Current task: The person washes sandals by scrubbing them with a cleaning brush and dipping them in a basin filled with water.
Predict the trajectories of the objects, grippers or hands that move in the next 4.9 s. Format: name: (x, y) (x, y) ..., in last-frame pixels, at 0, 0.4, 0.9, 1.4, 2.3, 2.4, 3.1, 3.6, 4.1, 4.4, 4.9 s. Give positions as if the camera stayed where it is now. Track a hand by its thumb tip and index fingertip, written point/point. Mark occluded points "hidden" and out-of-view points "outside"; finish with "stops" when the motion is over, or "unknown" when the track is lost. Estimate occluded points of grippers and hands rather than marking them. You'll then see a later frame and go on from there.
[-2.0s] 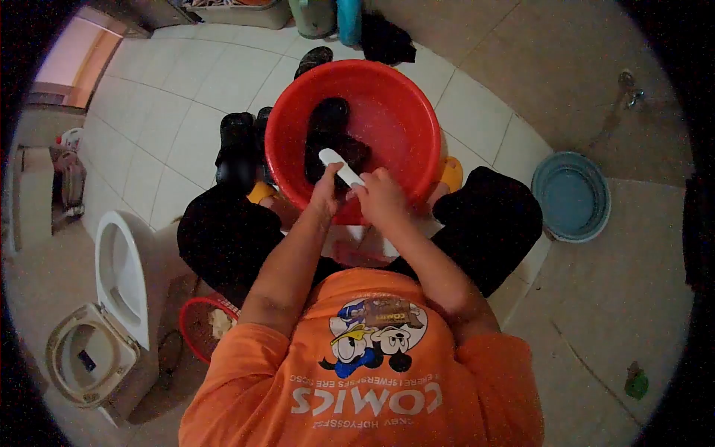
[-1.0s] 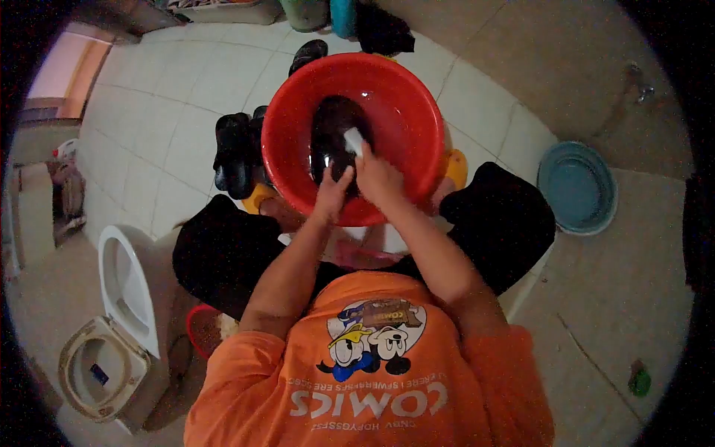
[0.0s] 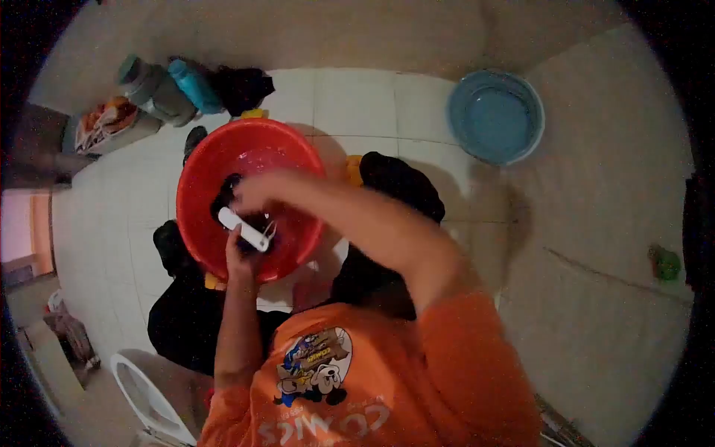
white cleaning brush: (244, 229) (257, 236) (252, 245) (257, 241) (253, 250) (254, 249) (259, 251) (255, 251) (252, 250) (256, 244) (257, 243)
dark brown sandal with white label: (248, 229) (263, 216) (253, 214) (258, 217) (254, 219) (254, 220) (258, 222) (251, 223) (246, 223) (248, 218) (240, 228)
blue plastic basin: (494, 117) (494, 117) (501, 118) (500, 112) (486, 113) (471, 108) (416, 112) stops
left hand: (238, 227)/(244, 216) (255, 228)/(262, 227) (251, 240)/(256, 243) (258, 238)/(258, 240) (252, 248)/(247, 246) (254, 248)/(250, 247) (262, 251)/(258, 245) (257, 252)/(255, 246) (252, 250)/(248, 249) (256, 244)/(252, 242) (257, 243)/(253, 241)
right hand: (235, 208)/(244, 206) (471, 122)/(480, 113) (480, 157)/(481, 153) (497, 145)/(492, 141) (484, 158)/(480, 155) (470, 150)/(467, 149) (439, 146)/(442, 146) outside outside (473, 49)/(478, 46) (441, 218)/(444, 219)

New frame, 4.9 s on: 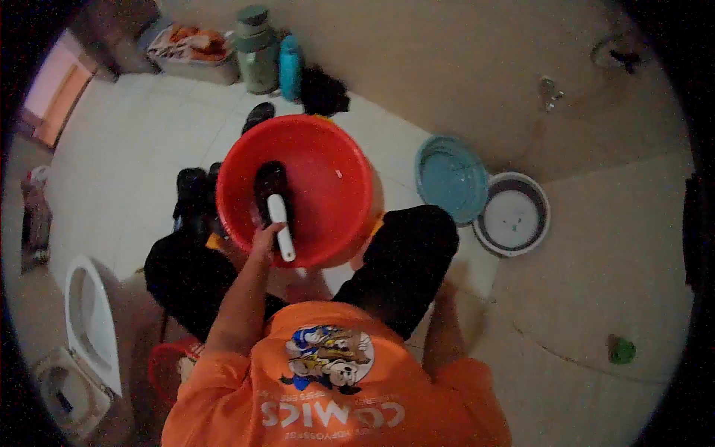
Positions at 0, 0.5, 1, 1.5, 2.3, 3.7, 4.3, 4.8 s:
white cleaning brush: (281, 227) (281, 227) (287, 236) (296, 216) (287, 211) (312, 181) (312, 179) (300, 176)
dark brown sandal with white label: (274, 206) (273, 206) (276, 209) (282, 202) (280, 195) (274, 202) (267, 192) (274, 200)
left hand: (284, 226)/(277, 223) (281, 225)/(277, 221) (284, 234)/(278, 229) (288, 225)/(275, 219) (282, 222)/(269, 209) (281, 222)/(274, 219) (275, 215)/(266, 212) (284, 214)/(272, 208)
right hand: (437, 282)/(440, 284) (318, 181)/(320, 166) (286, 234)/(298, 232) (295, 229)/(300, 226) (296, 226)/(295, 231) (324, 190)/(326, 185) (315, 181)/(308, 183) (306, 198)/(313, 189)

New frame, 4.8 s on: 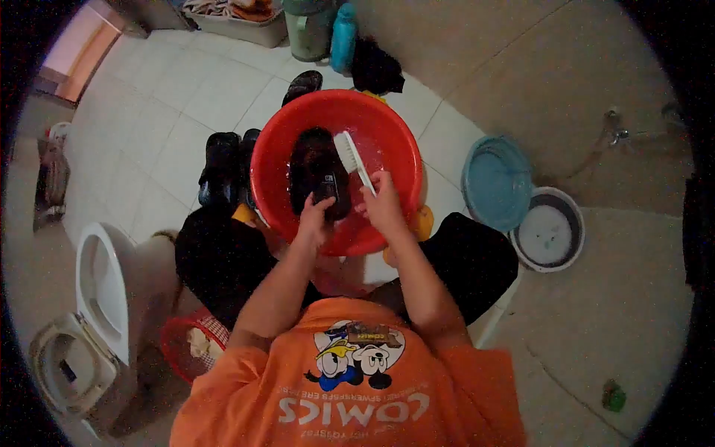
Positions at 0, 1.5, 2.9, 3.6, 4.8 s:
white cleaning brush: (356, 162) (349, 181) (374, 178) (381, 175) (372, 186)
dark brown sandal with white label: (322, 182) (331, 173) (345, 161) (360, 167) (349, 180)
black slide sandal: (309, 151) (309, 151) (309, 151) (309, 151) (312, 181)
left hand: (333, 199)/(318, 189) (345, 213)/(326, 185) (317, 178)/(330, 182) (321, 195)/(316, 201) (311, 195)/(299, 194)
right hand: (362, 187)/(368, 178) (350, 200)/(357, 180) (346, 191)/(357, 184) (371, 186)/(378, 185) (354, 209)/(361, 203)

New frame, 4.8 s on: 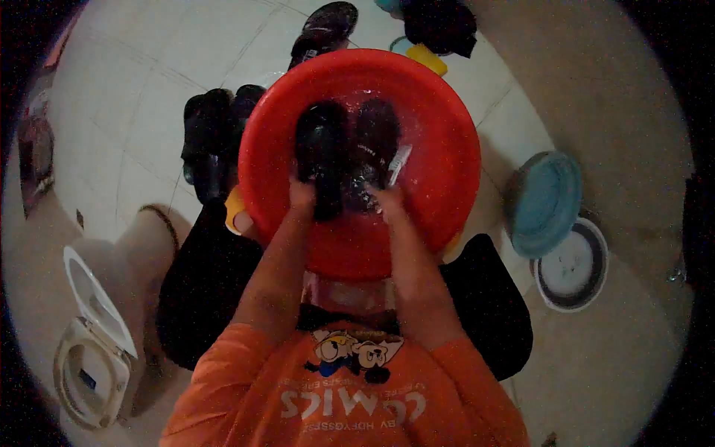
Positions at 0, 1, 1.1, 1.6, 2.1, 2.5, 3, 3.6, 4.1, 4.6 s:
white cleaning brush: (398, 168) (410, 170) (399, 171) (345, 194) (334, 184) (331, 202) (381, 156) (349, 175) (391, 170) (362, 160)
dark brown sandal with white label: (372, 153) (351, 156) (353, 155) (347, 145) (343, 137) (348, 135) (351, 117) (343, 121) (348, 146) (354, 172)
black slide sandal: (323, 156) (315, 139) stops
left hand: (316, 180)/(304, 174) (345, 194)/(329, 176) (344, 191)/(328, 176) (322, 167)/(326, 175) (317, 161)/(341, 170) (330, 159)/(340, 167) (336, 133)/(327, 146) (326, 143)/(324, 151) (342, 186)/(332, 165) (342, 213)/(341, 185)
right hand: (370, 192)/(380, 185) (403, 177)/(408, 177) (400, 179)/(404, 179) (349, 215)/(360, 197) (337, 201)/(347, 185) (338, 225)/(349, 205) (381, 174)/(382, 166) (351, 195)/(360, 176) (388, 186)/(391, 182) (359, 182)/(375, 164)

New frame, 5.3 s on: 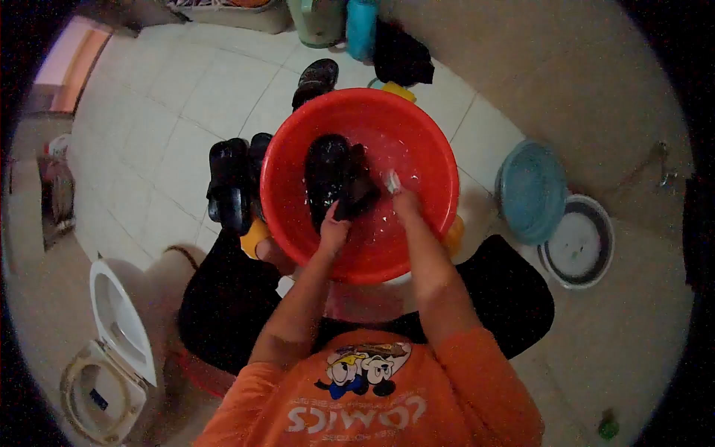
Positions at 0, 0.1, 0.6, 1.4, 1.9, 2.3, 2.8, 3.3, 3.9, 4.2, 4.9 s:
white cleaning brush: (394, 184) (389, 172) (358, 175) (404, 174) (405, 194) (396, 186) (393, 187) (406, 187) (413, 193) (408, 191) (399, 185)
dark brown sandal with white label: (357, 184) (357, 186) (349, 194) (351, 187) (375, 185) (371, 182) (361, 189) (377, 177) (388, 188) (384, 186) (375, 189)
black slide sandal: (326, 177) (326, 177) (326, 177) (326, 177) (329, 185) (329, 184) (320, 201) (322, 188) (320, 189) (329, 193) (334, 189)
left hand: (347, 223)/(338, 198) (345, 223)/(337, 198) (344, 229)/(340, 203) (352, 217)/(349, 202) (333, 231)/(323, 213) (331, 221)/(317, 205) (322, 222)/(317, 219) (325, 219)/(315, 209) (320, 215)/(307, 206) (324, 211)/(311, 210) (328, 205)/(318, 207)
right hand: (394, 188)/(401, 182) (389, 187)/(394, 177) (366, 192)/(369, 176) (390, 188)/(403, 182) (387, 210)/(404, 203) (383, 206)/(401, 201) (380, 207)/(388, 200) (392, 206)/(406, 198) (398, 211)/(412, 208) (386, 210)/(403, 207) (377, 208)/(392, 205)

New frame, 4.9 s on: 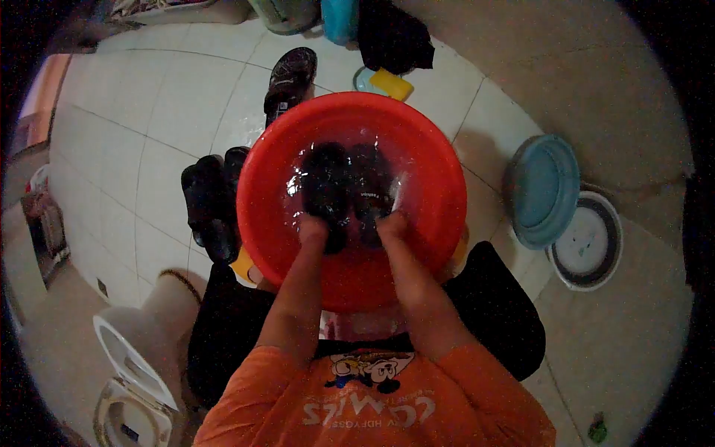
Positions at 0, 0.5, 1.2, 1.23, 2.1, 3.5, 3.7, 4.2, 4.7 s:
white cleaning brush: (398, 192) (400, 204) (405, 279) (404, 279) (359, 269) (383, 201) stops
dark brown sandal with white label: (372, 194) (370, 197) (360, 213) (359, 210) (225, 199) (213, 178) stops
black slide sandal: (326, 196) (324, 206) (292, 208) (293, 205) (159, 162) (187, 195) (181, 192) stops
dark brown sandal with patterned strap: (289, 85) (289, 85) (289, 85) (289, 85) (289, 85) (289, 85) (289, 85) (287, 83) (268, 72)
left hand: (320, 218)/(310, 219) (322, 230)/(317, 219) (289, 266)/(276, 249) (288, 264)/(275, 245) (169, 278)/(129, 246) (182, 224)/(156, 205) (201, 188)/(182, 162) (281, 90)/(288, 105) (245, 78)/(251, 76)
right hand: (375, 220)/(392, 215) (373, 225)/(379, 221) (374, 288)/(373, 269) (370, 286)/(370, 267) (331, 274)/(327, 258) (376, 221)/(391, 217) (386, 221)/(402, 217) (383, 221)/(395, 220) (384, 221)/(395, 221)

